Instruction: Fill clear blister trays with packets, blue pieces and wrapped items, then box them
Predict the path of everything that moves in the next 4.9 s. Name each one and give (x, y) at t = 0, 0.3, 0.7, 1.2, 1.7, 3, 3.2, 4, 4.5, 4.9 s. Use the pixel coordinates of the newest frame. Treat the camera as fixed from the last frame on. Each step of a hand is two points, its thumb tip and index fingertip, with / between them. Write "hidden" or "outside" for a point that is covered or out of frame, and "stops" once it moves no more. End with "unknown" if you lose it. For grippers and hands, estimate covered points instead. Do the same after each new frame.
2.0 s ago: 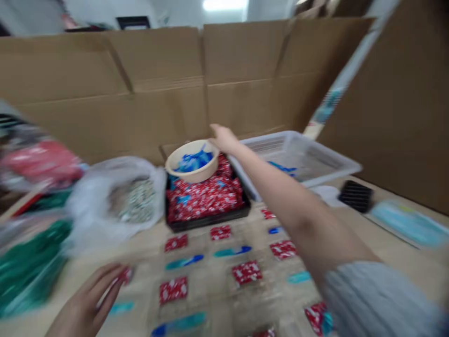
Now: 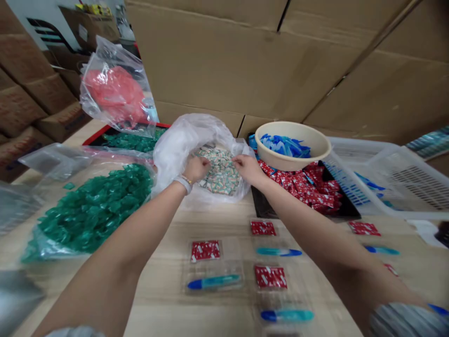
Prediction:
right hand: (235, 165)/(230, 163) (228, 161)/(226, 161) (228, 171)/(227, 172) (228, 172)/(226, 169) (235, 174)/(231, 172) (231, 178)/(229, 179) (231, 176)/(230, 177) (236, 180)/(235, 180) (234, 176)/(233, 177) (223, 177)/(219, 178)

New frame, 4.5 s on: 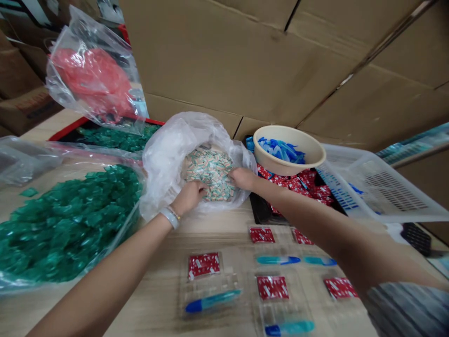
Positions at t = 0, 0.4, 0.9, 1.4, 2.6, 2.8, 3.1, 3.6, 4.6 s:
small stack of green-white wrapped items: hidden hidden hidden hidden hidden hidden hidden (209, 155) (291, 234)
left hand: (207, 190)/(213, 191) (213, 185)/(216, 184) (203, 170)/(205, 170) (204, 162)/(207, 161) (213, 180)/(219, 179) (207, 176)/(211, 174) (193, 176)/(197, 176) (196, 176)/(199, 172) (242, 267)/(242, 259)
right hand: (232, 181)/(230, 181) (221, 182)/(216, 183) (218, 160)/(217, 158) (218, 159)/(214, 157) (218, 175)/(210, 173) (217, 170)/(210, 169) (203, 164)/(198, 163) (210, 164)/(207, 164) (295, 237)/(286, 232)

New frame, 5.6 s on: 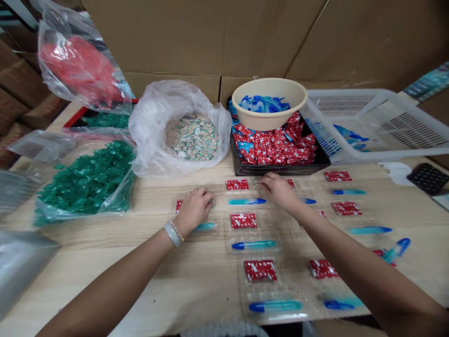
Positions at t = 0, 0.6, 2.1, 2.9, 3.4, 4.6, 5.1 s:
left hand: (212, 204)/(213, 202) (227, 203)/(230, 199) (256, 185)/(257, 185) (257, 183)/(259, 178) (256, 180)/(254, 181) (171, 145)/(174, 147) (178, 149)/(178, 150)
right hand: (262, 184)/(259, 186) (267, 181)/(262, 180) (262, 180)/(259, 182) (263, 180)/(260, 178) (265, 181)/(264, 182) (192, 143)/(189, 143) (184, 149)/(185, 148)

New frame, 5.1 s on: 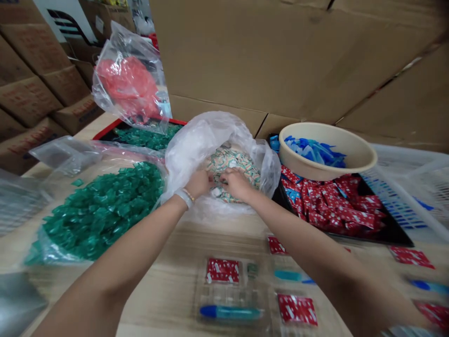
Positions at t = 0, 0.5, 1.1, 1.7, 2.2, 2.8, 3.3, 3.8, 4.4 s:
small stack of green-white wrapped items: hidden hidden hidden hidden hidden (216, 178) (211, 179) (206, 175) (214, 175)
left hand: (213, 183)/(212, 182) (212, 182)/(211, 179) (209, 180)/(210, 182) (209, 179)/(212, 179) (206, 178)/(208, 177) (215, 184)/(215, 181) (210, 184)/(214, 181) (204, 176)/(207, 176) (212, 177)/(212, 179)
right hand: (221, 184)/(220, 182) (220, 185)/(220, 184) (223, 181)/(220, 180) (225, 175)/(220, 176) (223, 177)/(216, 177) (227, 182)/(222, 183) (223, 181)/(220, 180) (217, 184)/(212, 185) (225, 184)/(218, 182)

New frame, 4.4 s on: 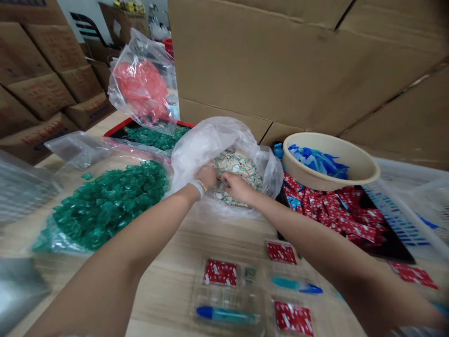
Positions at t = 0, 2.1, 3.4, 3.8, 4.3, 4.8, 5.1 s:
small stack of green-white wrapped items: (217, 177) hidden (330, 311) (330, 306) (327, 311) (325, 316) (325, 316)
small stack of green-white wrapped items: (224, 179) hidden outside outside outside outside outside
left hand: (215, 179)/(215, 181) (205, 182)/(209, 183) outside/(354, 336) outside/(346, 334) outside outside outside
right hand: (227, 187)/(221, 185) (211, 170)/(208, 166) outside outside outside outside outside

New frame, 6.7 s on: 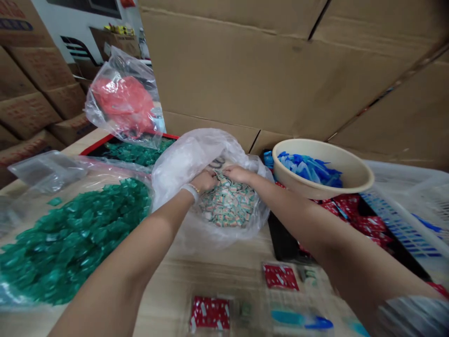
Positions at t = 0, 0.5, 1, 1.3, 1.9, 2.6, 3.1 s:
left hand: (216, 179)/(218, 180) (201, 205)/(207, 201) (213, 210)/(214, 200) (213, 212)/(214, 204) (210, 200)/(212, 200) (209, 196)/(211, 194) (211, 215)/(215, 214)
right hand: (223, 173)/(220, 177) (222, 198)/(219, 198) (230, 199)/(224, 196) (225, 203)/(221, 200) (228, 194)/(225, 194) (228, 197)/(223, 200) (228, 204)/(226, 205)

